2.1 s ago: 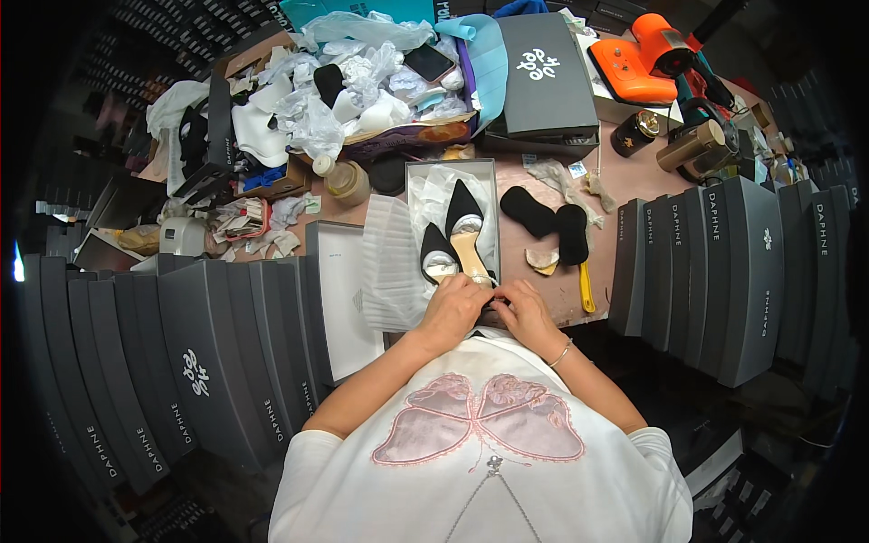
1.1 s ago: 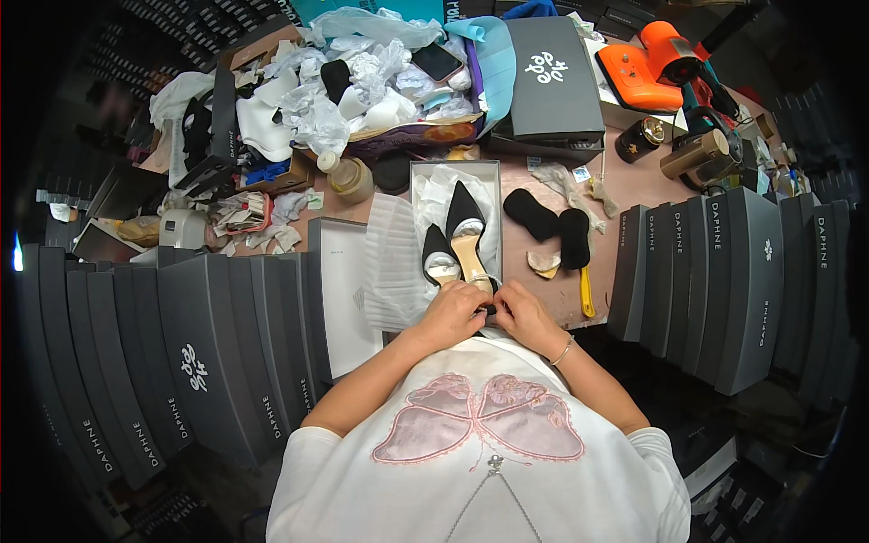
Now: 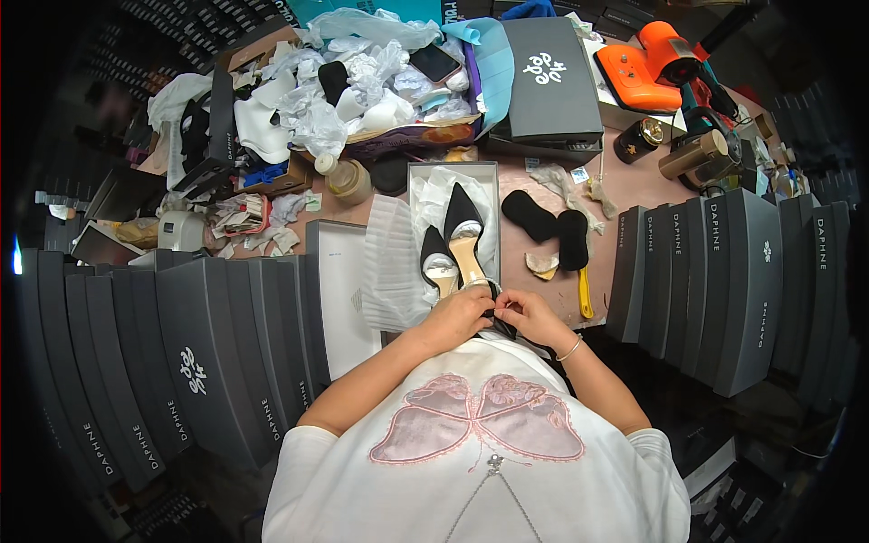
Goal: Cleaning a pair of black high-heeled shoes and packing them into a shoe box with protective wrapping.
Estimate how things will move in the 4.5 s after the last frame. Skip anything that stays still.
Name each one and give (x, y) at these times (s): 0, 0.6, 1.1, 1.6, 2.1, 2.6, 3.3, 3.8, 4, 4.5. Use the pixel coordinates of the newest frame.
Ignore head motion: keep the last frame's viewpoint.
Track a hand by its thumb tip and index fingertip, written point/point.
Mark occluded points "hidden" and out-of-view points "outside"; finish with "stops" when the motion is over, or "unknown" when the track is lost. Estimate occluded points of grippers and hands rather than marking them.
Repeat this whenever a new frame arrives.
left hand: (485, 321)/(493, 307) (454, 299)/(457, 287) (463, 270)/(472, 257) (482, 276)/(480, 274) (479, 283)/(478, 286) (477, 280)/(480, 282) (465, 268)/(473, 257) (460, 226)/(468, 219) (459, 218)/(470, 212) (463, 264)/(474, 256)
right hand: (498, 313)/(500, 311) (524, 272)/(526, 272) (503, 274)/(500, 268) (489, 277)/(491, 270) (490, 286)/(488, 278) (490, 286)/(491, 277) (489, 275)/(483, 276) (480, 285)/(477, 285) (481, 287)/(477, 287) (482, 274)/(474, 276)

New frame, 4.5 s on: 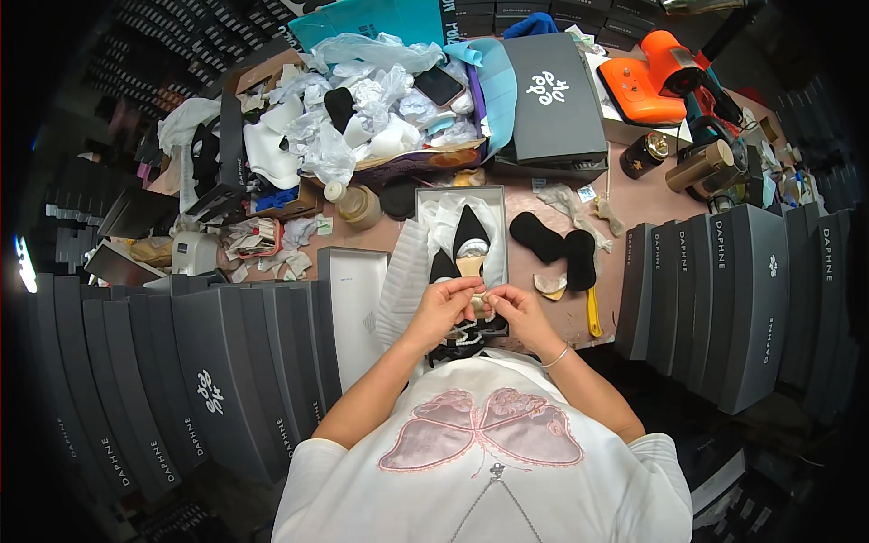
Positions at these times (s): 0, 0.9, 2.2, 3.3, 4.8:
black high-heeled shoe: (471, 258) (472, 258) (476, 290) (419, 351) (416, 323)
black oval sponge: (536, 236) (536, 236) (536, 236) (536, 236) (385, 197)
left hand: (472, 289)/(482, 280) (476, 302)/(479, 285) (472, 246)/(465, 235) (383, 298)/(419, 297) (374, 285)/(409, 266)
right hand: (490, 298)/(482, 300) (487, 308)/(484, 302) (442, 404)/(443, 398) (546, 294)/(546, 288) (398, 201)/(386, 181)

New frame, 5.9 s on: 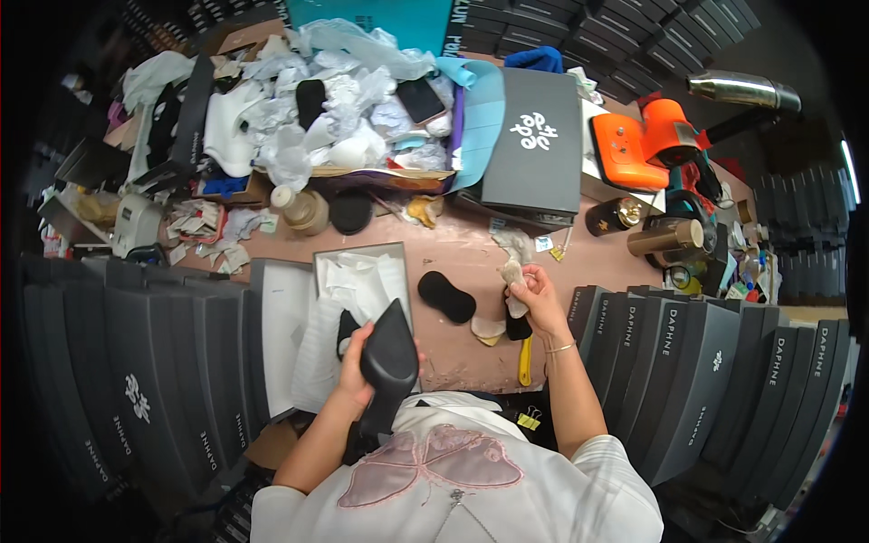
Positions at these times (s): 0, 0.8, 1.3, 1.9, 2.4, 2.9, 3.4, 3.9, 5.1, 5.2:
black high-heeled shoe: (388, 369) (366, 371) (363, 374) (350, 373) (359, 386) (362, 401) (353, 382) (350, 388) (490, 267) (490, 267)
black high-heeled shoe: (346, 334) (346, 334) (346, 334) (346, 334) (346, 334) (346, 334) (346, 334) (346, 334) (346, 334) (357, 369)
yellowish cleaning rag: (515, 288) (273, 191) (290, 185) (291, 195) (337, 377) (348, 382) (340, 422) (355, 435) (526, 311) (511, 315)
left hand: (363, 320)/(404, 327) (311, 334)/(350, 325) (312, 336)/(354, 330) (297, 344)/(340, 330) (321, 346)/(350, 325) (332, 369)/(363, 340) (322, 360)/(352, 337) (320, 351)/(359, 339) (443, 260)/(442, 254) (381, 323)/(367, 325)
right hand: (511, 285)/(519, 278) (296, 200)/(283, 183) (310, 194)/(294, 168) (308, 206)/(290, 184) (355, 392)/(352, 380) (360, 404)/(362, 400) (356, 435)/(359, 428) (374, 415)/(373, 412) (530, 293)/(525, 298) (516, 297)/(513, 302)

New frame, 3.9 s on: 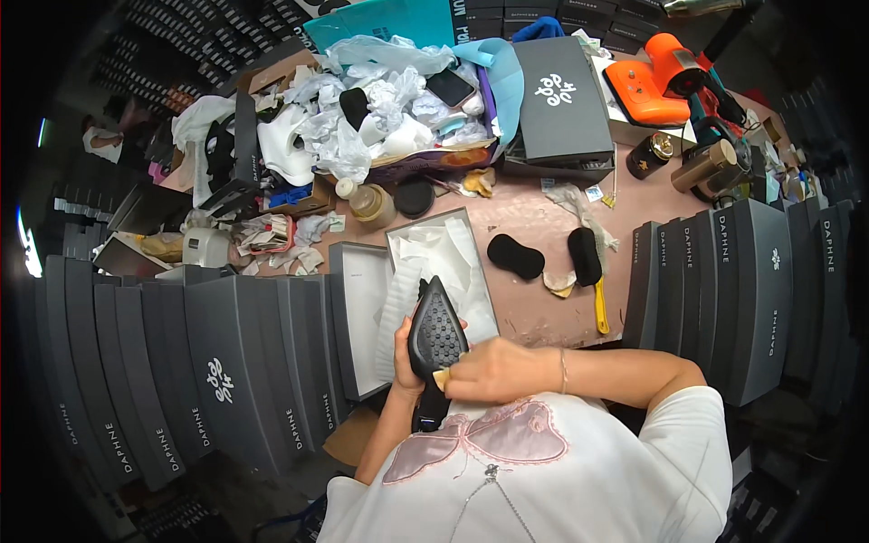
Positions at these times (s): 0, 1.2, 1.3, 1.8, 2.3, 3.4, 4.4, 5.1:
black high-heeled shoe: (434, 353) (548, 222) stops
black high-heeled shoe: (423, 301) (423, 301) (439, 335) (427, 319) (435, 340) (472, 324) (429, 297) (459, 312)
black oval sponge: (516, 257) (516, 257) (516, 257) (516, 257) (516, 257) (516, 257) (456, 197) (429, 246)
yellowish cleaning rag: (443, 379) (581, 248) (568, 256) (518, 276) (485, 264) (450, 364) (572, 205) (572, 205)
left hand: (401, 315)/(437, 300) (502, 215)/(500, 214) (456, 291)/(443, 297) (456, 348)/(435, 326) (454, 370)/(463, 368) (489, 383)/(485, 375) (457, 325)/(464, 326) (489, 345)/(486, 338)
right hand: (459, 364)/(458, 359) (588, 234)/(584, 239) (576, 240)/(574, 246) (518, 267)/(519, 273) (488, 288)/(488, 285) (462, 319)/(468, 314) (468, 212)/(459, 186) (441, 268)/(448, 261)

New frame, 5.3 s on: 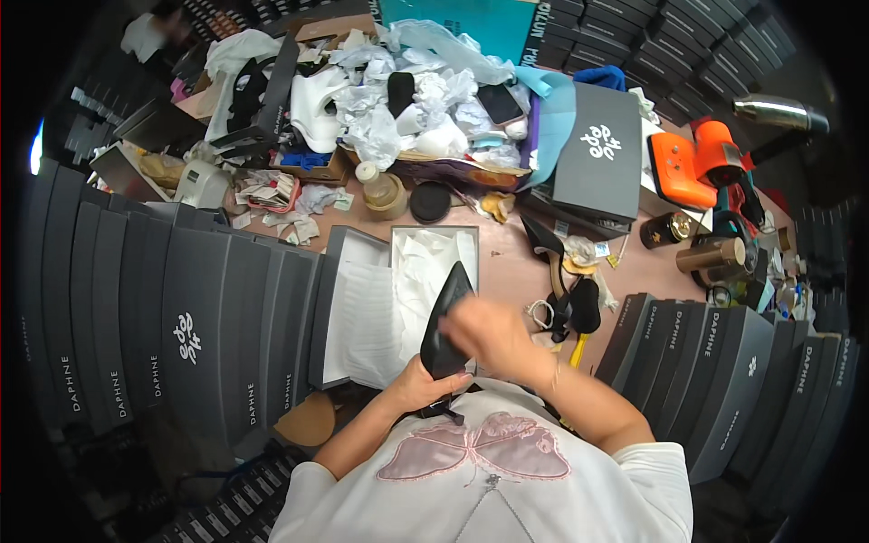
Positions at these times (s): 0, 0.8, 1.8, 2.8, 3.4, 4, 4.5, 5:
black high-heeled shoe: (553, 271) (553, 271) (553, 271) (449, 313) (439, 315) (454, 354) (420, 334) (419, 316)
black high-heeled shoe: (443, 342) (418, 338) (420, 308) (432, 274) stops
black oval sponge: (450, 286) (476, 359) (527, 372) (482, 214) hidden hidden (452, 357) (475, 343)
left hand: (466, 378)/(464, 368) (381, 301)/(427, 306) (429, 309)/(416, 313) (449, 334)/(467, 311) (459, 363)/(452, 347) (472, 390)/(467, 376) (398, 310)/(438, 325) (390, 287)/(435, 299)
right hand: (449, 311)/(459, 304) (489, 374)/(477, 359) (536, 387)/(532, 371) (496, 229)/(488, 206) (446, 322)/(447, 311) (461, 335)/(468, 327) (465, 384)/(458, 374) (484, 383)/(476, 368)

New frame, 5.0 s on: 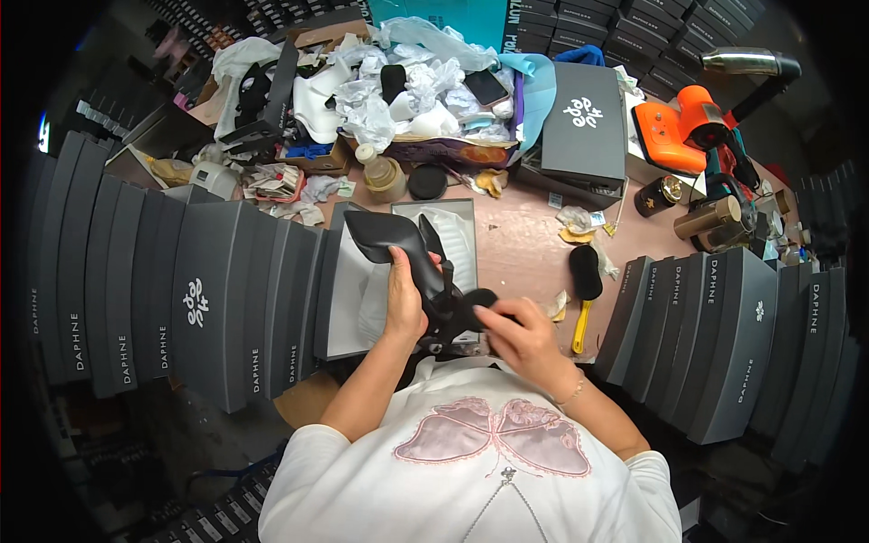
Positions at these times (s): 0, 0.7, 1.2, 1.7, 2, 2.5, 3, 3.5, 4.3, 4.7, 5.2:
black high-heeled shoe: (415, 269) (422, 266) (408, 282) (413, 329) (408, 315) (467, 277) (578, 295) (494, 289) (503, 299) stops
black high-heeled shoe: (433, 240) (433, 240) (433, 240) (433, 240) (433, 240) (433, 240) (433, 240) (423, 285) (513, 366) (577, 387) (514, 446)
black oval sponge: (475, 307) (522, 250) (545, 244) stops
white tissue paper: (455, 242) (455, 242) (455, 242) (455, 242) (455, 242) (455, 242) (455, 242) (455, 242) (442, 272) (439, 281) (441, 295)
left hand: (388, 247)/(432, 259) (384, 239)/(422, 243) (400, 295)/(442, 263) (409, 293)/(413, 265) (421, 293)/(417, 266) (482, 278)/(499, 270) (525, 312)/(514, 287) (434, 282)/(434, 276) (432, 225)/(422, 215) (457, 212)/(461, 214) (425, 330)/(429, 321)
right hand: (485, 339)/(475, 320) (527, 276)/(529, 251) (504, 348)/(508, 335) (494, 363)/(509, 325) (579, 304)/(590, 290) (523, 346)/(518, 329) (527, 338)/(548, 284) (473, 324)/(482, 325) (520, 430)/(504, 389) (568, 439)/(554, 380) (561, 473)/(502, 403)

